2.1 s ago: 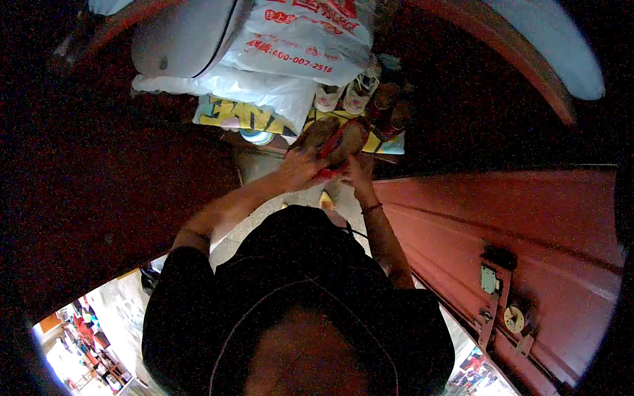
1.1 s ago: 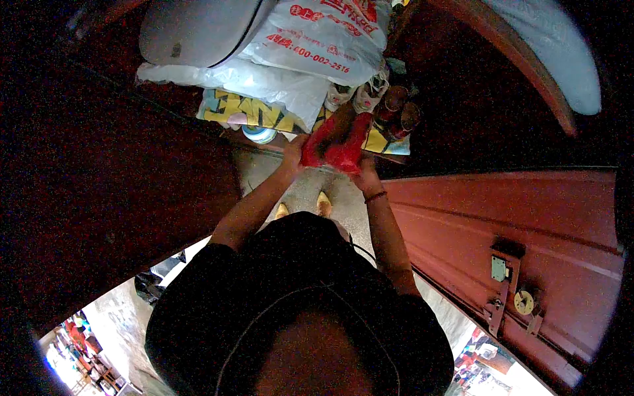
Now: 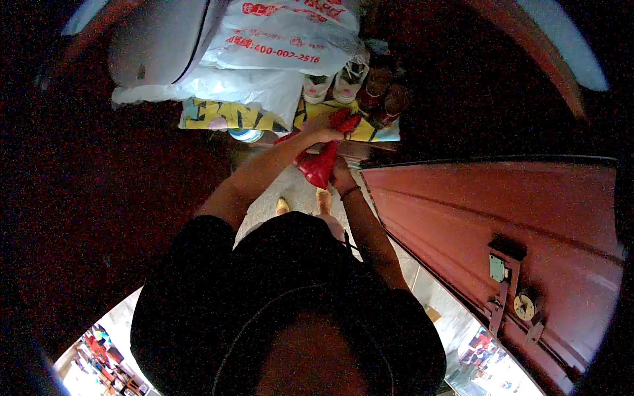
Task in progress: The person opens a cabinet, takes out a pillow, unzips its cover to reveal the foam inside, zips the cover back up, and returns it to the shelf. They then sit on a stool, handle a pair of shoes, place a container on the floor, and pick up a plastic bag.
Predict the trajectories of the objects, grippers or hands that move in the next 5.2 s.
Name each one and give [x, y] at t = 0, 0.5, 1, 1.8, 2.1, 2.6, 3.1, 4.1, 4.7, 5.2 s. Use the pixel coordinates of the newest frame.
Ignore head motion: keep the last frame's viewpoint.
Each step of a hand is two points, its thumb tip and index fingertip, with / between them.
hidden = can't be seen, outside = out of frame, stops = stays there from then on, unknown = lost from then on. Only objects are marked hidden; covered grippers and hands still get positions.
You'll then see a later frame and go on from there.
pair of red boots: [323, 150] [314, 146] [272, 149] [301, 139] [363, 119] [380, 91] [379, 92] [372, 97] stops
pair of dark brown shoes: [383, 97] [388, 81] [380, 109] [393, 68] [372, 54] stops
pillow with grey zippered cover: [563, 38] [563, 38] [563, 38] [563, 38] [563, 38] [563, 38] [563, 38] outside hidden hidden
left hand: [342, 139]/[333, 115] [328, 140]/[322, 126] [280, 143]/[270, 131] [312, 136]/[304, 119] [380, 114]/[364, 98] [398, 91]/[391, 71] [390, 90]/[376, 83] unknown
right hand: [328, 153]/[322, 155] [386, 91]/[386, 97] [384, 94]/[388, 94] [408, 61]/[406, 62] [387, 127]/[387, 123] [382, 115]/[385, 116] [368, 110]/[366, 108] unknown

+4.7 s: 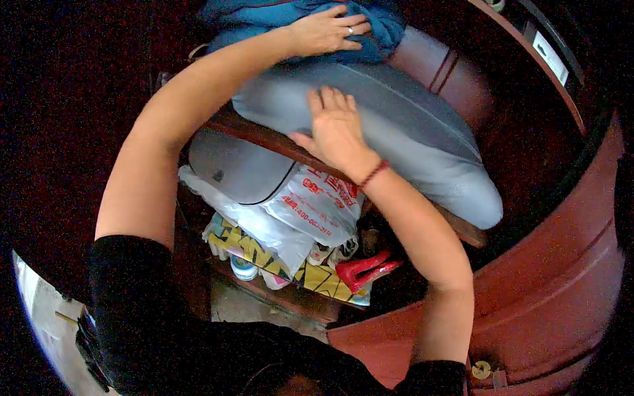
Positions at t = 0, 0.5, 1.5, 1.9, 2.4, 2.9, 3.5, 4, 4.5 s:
pillow with grey zippered cover: [376, 119] [386, 115] [458, 106] [357, 135] [345, 153] [329, 155] [310, 169] [321, 174] [324, 177]
left hand: [341, 46]/[361, 42] [325, 36]/[346, 31] [322, 129]/[334, 125] [281, 64]/[272, 41] [308, 116]/[314, 98] [217, 147]/[237, 146] [195, 179]/[200, 179] [204, 178]/[204, 181] [208, 179]/[211, 188]
right hand: [298, 132]/[314, 93] [330, 84]/[351, 78] [475, 172]/[481, 168] [332, 217]/[364, 199] [324, 241]/[344, 236] [311, 250]/[311, 241] [217, 207]/[217, 192] [208, 184]/[211, 177] [209, 187]/[214, 178]

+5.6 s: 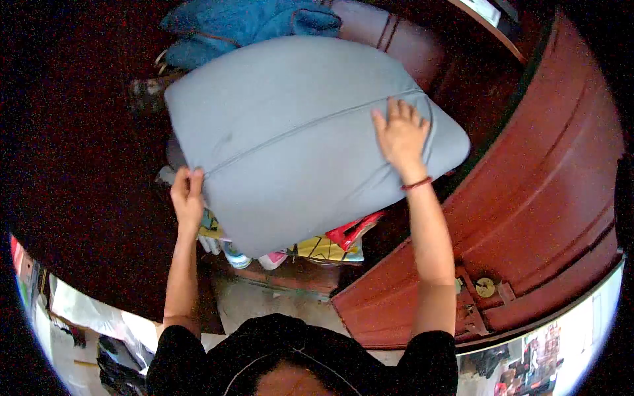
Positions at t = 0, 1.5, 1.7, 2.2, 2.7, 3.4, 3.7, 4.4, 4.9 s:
pillow with grey zippered cover: [309, 134] [269, 203] [251, 201] [230, 207] [239, 206] [252, 200] [260, 193] [272, 188] [287, 179]
left hand: [199, 170]/[196, 182] [198, 226]/[199, 236] [196, 227]/[194, 231] [195, 231]/[192, 243] [199, 232]/[194, 242] [201, 236]/[198, 244] [204, 232]/[197, 242] [213, 229]/[206, 239] [215, 236]/[207, 241]
right hand: [377, 115]/[394, 100] [219, 233]/[217, 226] [210, 236]/[210, 225] [196, 246]/[200, 240] [205, 239]/[206, 239] [235, 217]/[236, 217] [245, 209]/[247, 209] [258, 254]/[260, 240] [325, 264]/[325, 249]

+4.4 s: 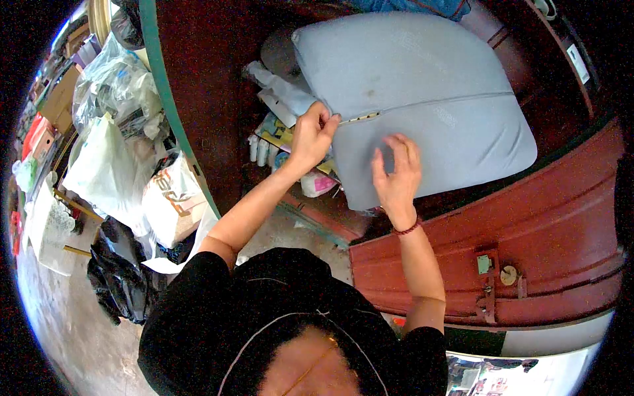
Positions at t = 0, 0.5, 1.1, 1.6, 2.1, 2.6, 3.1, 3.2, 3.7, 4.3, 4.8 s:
pillow with grey zippered cover: [414, 105] [417, 107] [421, 117] [418, 114] [415, 114] [419, 116] [417, 116] [416, 116] [417, 117] [425, 123] [428, 124]
left hand: [336, 117]/[324, 124] [334, 125]/[323, 127] [362, 123]/[368, 107] [368, 114]/[369, 106] [367, 117]/[370, 109] [363, 115]/[367, 109] [356, 111]/[361, 106] [357, 110]/[360, 106] [359, 104]/[360, 100] [374, 79]/[372, 75] [362, 95]/[359, 94]
right hand: [382, 153]/[392, 140] [412, 192]/[407, 182] [416, 193]/[409, 183] [417, 200]/[417, 202] [382, 124]/[388, 115] [391, 114]/[396, 109] [443, 107]/[450, 104] [454, 104]/[462, 102] [485, 97]/[494, 97] [403, 87]/[428, 64] [377, 130]/[390, 107]

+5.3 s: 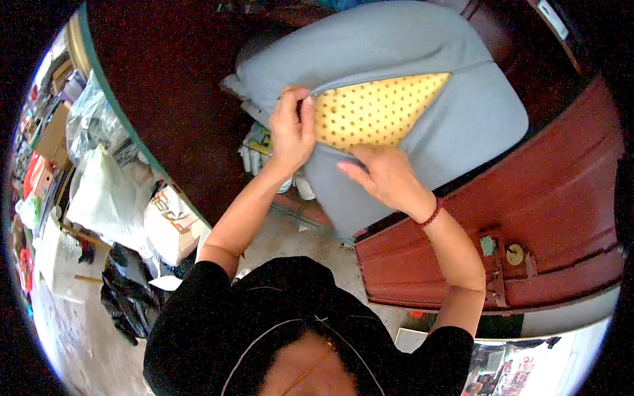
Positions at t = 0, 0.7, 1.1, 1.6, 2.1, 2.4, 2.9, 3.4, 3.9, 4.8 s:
pillow with grey zippered cover: [384, 107] [408, 100] [426, 88] [433, 87] [430, 90] [424, 104] [425, 109] [426, 113] [424, 115] [433, 130]
left hand: [310, 100]/[307, 96] [346, 114]/[345, 107] [406, 107]/[414, 93] [407, 108]/[412, 96] [401, 100]/[406, 95] [385, 94]/[391, 92] [394, 87]/[405, 82] [411, 84]/[423, 81] [407, 81]/[420, 78] outside
right hand: [350, 164]/[364, 153] [449, 86]/[451, 84] [445, 95]/[449, 93] [447, 102]/[449, 97] [449, 96]/[453, 90] [484, 91]/[488, 84] [450, 107]/[457, 95] [454, 97]/[459, 86] [486, 79]/[491, 73] [518, 78]/[525, 69]

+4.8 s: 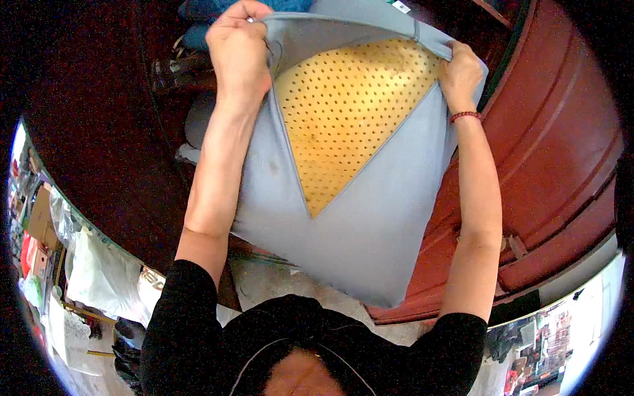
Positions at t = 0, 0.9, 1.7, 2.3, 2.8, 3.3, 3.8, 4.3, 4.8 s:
pillow with grey zippered cover: [357, 153] [366, 124] [361, 127] [353, 125] [343, 130] [345, 130] [323, 158] [305, 172] [315, 170]
left hand: [262, 32]/[268, 19] [303, 75]/[309, 66] [328, 95]/[328, 64] [273, 70]/[274, 63] [310, 134]/[293, 98] [266, 172]/[245, 147] [234, 157]/[234, 144] [232, 135]/[227, 110] [206, 138]/[208, 117]
right hand: [444, 58]/[449, 45] [398, 78]/[405, 56] [376, 67]/[406, 43] [378, 68]/[399, 47] [372, 69]/[395, 53] [376, 67]/[399, 48] [327, 119]/[322, 100] [251, 174]/[241, 150] [247, 172]/[250, 134]

